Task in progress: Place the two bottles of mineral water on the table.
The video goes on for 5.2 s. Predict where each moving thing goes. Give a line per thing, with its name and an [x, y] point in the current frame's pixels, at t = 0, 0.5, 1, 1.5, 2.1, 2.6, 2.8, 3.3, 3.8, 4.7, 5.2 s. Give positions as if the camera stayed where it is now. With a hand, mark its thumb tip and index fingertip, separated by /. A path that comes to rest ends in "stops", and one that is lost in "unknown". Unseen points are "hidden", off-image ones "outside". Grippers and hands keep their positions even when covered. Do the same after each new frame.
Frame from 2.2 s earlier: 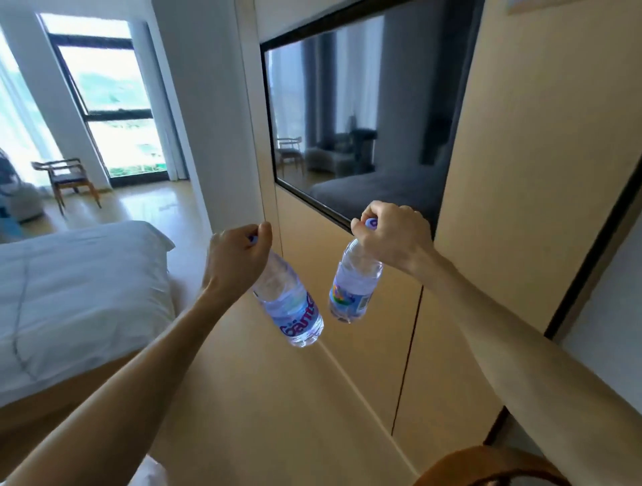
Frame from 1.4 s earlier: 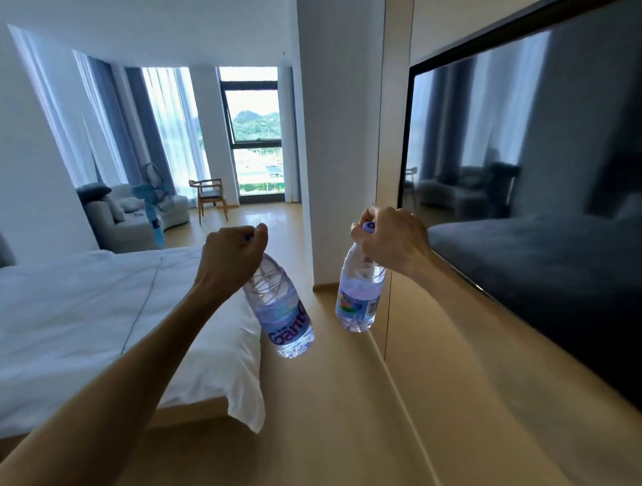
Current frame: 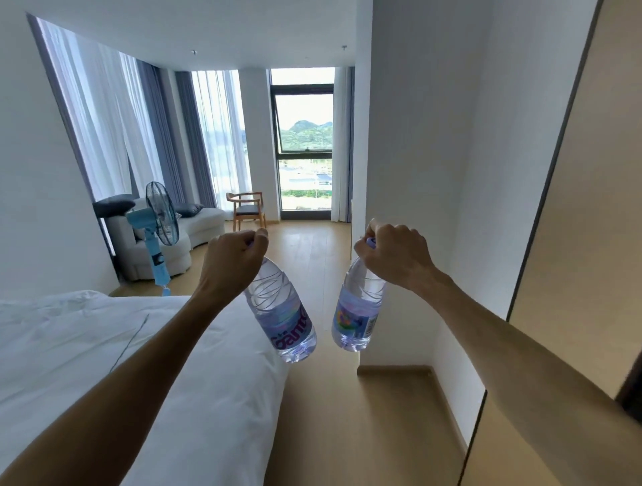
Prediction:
water bottle with purple cap: [281, 311] [283, 253] [280, 218] [288, 204] [289, 194] [294, 184] [299, 183] [309, 177] [321, 174] [356, 177] [368, 182]
water bottle with purple cap: [359, 303] [332, 247] [312, 216] [313, 202] [310, 195] [312, 184] [316, 183] [324, 178] [333, 176] [362, 181] [372, 186]
left hand: [262, 228]/[262, 257] [269, 199]/[270, 217] [271, 180]/[269, 192] [282, 174]/[281, 183] [284, 169]/[283, 176] [290, 163]/[289, 169] [295, 163]/[294, 169] [306, 160]/[305, 166] [320, 161]/[317, 165] [359, 171]/[355, 172] [375, 181]/[371, 181]
right hand: [362, 238]/[371, 243] [332, 204]/[338, 207] [313, 185]/[316, 187] [314, 179]/[317, 180] [312, 176]/[314, 177] [314, 169]/[316, 170] [318, 169]/[319, 170] [326, 166]/[328, 168] [337, 167]/[338, 168] [371, 178]/[370, 178] [381, 185]/[381, 186]

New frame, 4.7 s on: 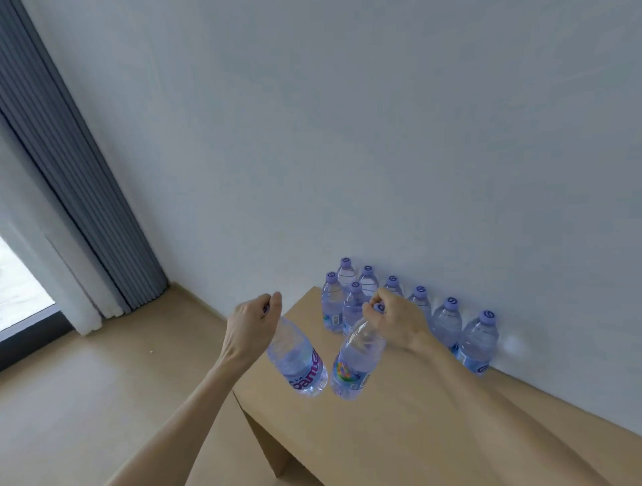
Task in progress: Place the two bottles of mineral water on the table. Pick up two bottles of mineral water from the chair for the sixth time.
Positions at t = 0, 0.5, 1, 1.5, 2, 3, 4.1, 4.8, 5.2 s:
water bottle with purple cap: [297, 358] [353, 324] [367, 320] [367, 323] [371, 313] [350, 293] hidden hidden hidden
water bottle with purple cap: [358, 359] [400, 341] [402, 331] [398, 335] [395, 326] [380, 312] hidden hidden hidden
left hand: [274, 295]/[257, 319] [354, 289]/[338, 298] [390, 304]/[373, 309] [379, 315]/[381, 305] [381, 306]/[382, 296] [415, 236]/[415, 237] unknown
right hand: [367, 305]/[378, 314] [415, 309]/[424, 318] [406, 314]/[423, 321] [407, 328]/[414, 323] [406, 317]/[412, 311] [444, 284]/[459, 290] unknown

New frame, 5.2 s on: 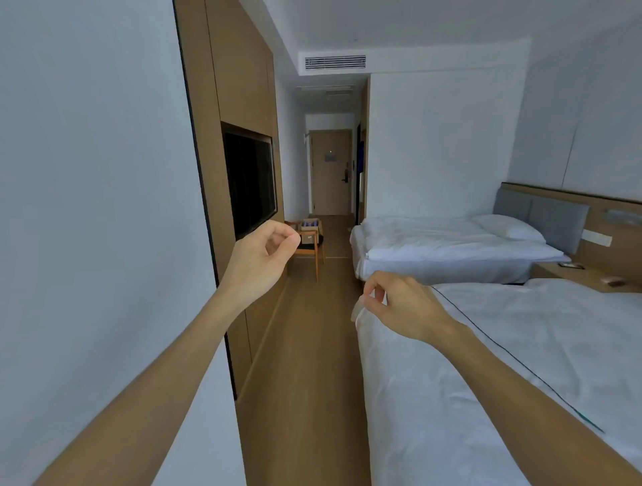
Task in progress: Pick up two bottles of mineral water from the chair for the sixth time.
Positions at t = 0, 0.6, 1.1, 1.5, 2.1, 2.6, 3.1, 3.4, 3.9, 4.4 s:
left hand: [296, 234]/[299, 234] [310, 198]/[313, 199] [313, 190]/[314, 191] [322, 186]/[323, 186] [318, 183]/[318, 183] [319, 182]/[320, 181] [323, 181]/[324, 181] [322, 183]/[322, 183] [319, 184]/[320, 184] [318, 191]/[318, 192]
right hand: [363, 296]/[367, 297] [345, 234]/[348, 234] [336, 214]/[338, 215] [341, 205]/[343, 205] [334, 197]/[336, 197] [333, 192]/[334, 192] [335, 189]/[336, 189] [332, 190]/[334, 189] [328, 190]/[329, 190] [327, 193]/[328, 195]

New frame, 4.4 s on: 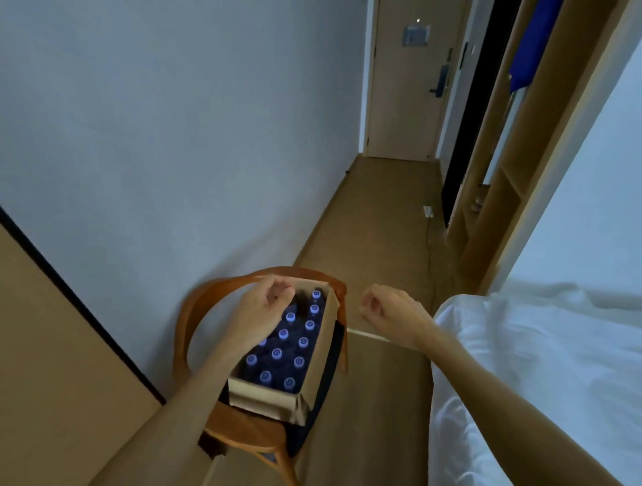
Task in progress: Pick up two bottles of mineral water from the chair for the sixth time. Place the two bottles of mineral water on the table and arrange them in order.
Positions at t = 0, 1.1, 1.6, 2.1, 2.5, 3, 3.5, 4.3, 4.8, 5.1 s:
water bottle with purple cap: [313, 314] [313, 314] [313, 314] [316, 312] [313, 304] [310, 285] [280, 271] outside hidden hidden
water bottle with purple cap: [316, 299] [316, 299] [316, 299] [314, 298] [306, 289] [298, 266] [265, 246] [12, 418] hidden hidden
left hand: [294, 288]/[295, 290] [297, 287]/[300, 289] [306, 300]/[305, 299] [316, 309]/[312, 306] [314, 299]/[309, 297] [305, 278]/[299, 283] [267, 261]/[267, 265] unknown
right hand: [357, 308]/[360, 308] [318, 273]/[320, 275] [312, 285]/[306, 289] [319, 292]/[308, 299] [314, 289]/[306, 287] [292, 258]/[291, 258] [246, 231]/[247, 228] outside unknown

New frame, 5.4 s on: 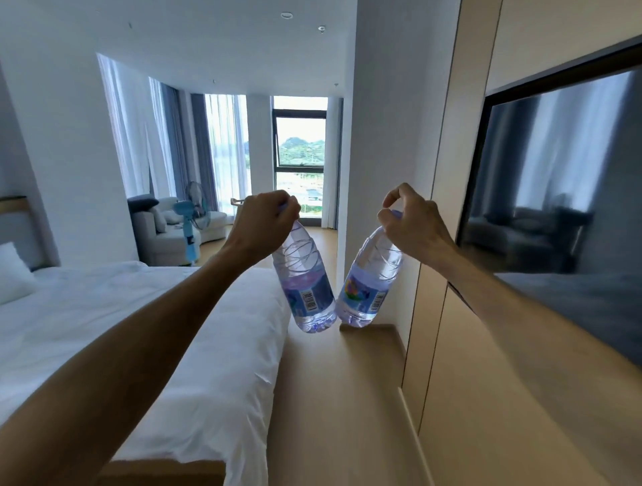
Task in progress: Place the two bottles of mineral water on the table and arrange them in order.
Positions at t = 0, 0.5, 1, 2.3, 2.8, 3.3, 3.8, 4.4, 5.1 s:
water bottle with purple cap: [304, 277] [290, 221] [298, 206] [297, 188] [300, 183] [298, 180] [299, 179] [308, 177] [327, 176]
water bottle with purple cap: [369, 277] [330, 224] [326, 206] [313, 191] [313, 187] [311, 184] [311, 182] [318, 179] [335, 180]
left hand: [293, 198]/[295, 212] [284, 174]/[286, 183] [294, 173]/[294, 180] [294, 171]/[294, 176] [297, 168]/[296, 173] [296, 167]/[296, 171] [298, 167]/[298, 170] [306, 165]/[306, 169] [328, 167]/[326, 169]
right hand: [383, 209]/[385, 203] [339, 183]/[339, 183] [331, 178]/[332, 177] [314, 175]/[316, 175] [313, 174]/[315, 175] [311, 173]/[312, 174] [312, 172]/[313, 173] [319, 170]/[320, 171] [338, 172]/[339, 174]

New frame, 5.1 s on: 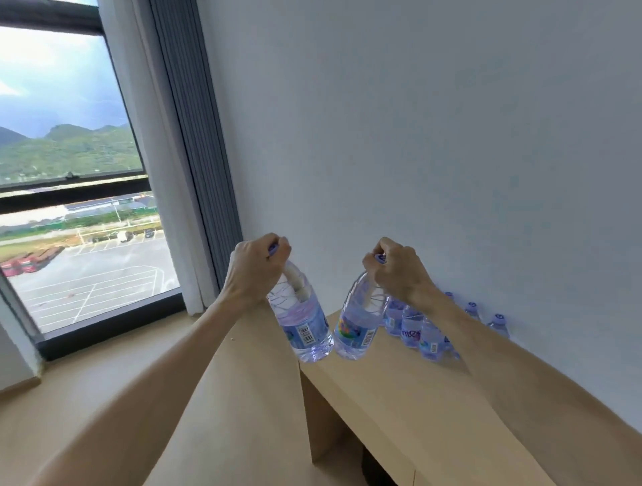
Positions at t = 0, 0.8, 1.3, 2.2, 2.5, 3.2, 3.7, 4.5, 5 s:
water bottle with purple cap: [299, 313] [406, 292] [442, 311] [455, 334] stops
water bottle with purple cap: [360, 314] [454, 305] [483, 325] [480, 351] [481, 352] [479, 347] stops
left hand: [279, 238]/[270, 264] [408, 249]/[393, 255] [453, 283]/[440, 284] [472, 322]/[470, 321] [467, 328]/[469, 318] [447, 295]/[450, 293] [396, 266]/[398, 264] [397, 276]/[403, 273] [397, 275]/[402, 268]
right hand: [369, 257]/[377, 267] [468, 266]/[474, 275] [503, 297]/[506, 304] [481, 332]/[492, 336] [479, 338]/[494, 337] [477, 318]/[493, 321] [441, 282]/[444, 285] [410, 280]/[414, 275] [410, 280]/[418, 273]

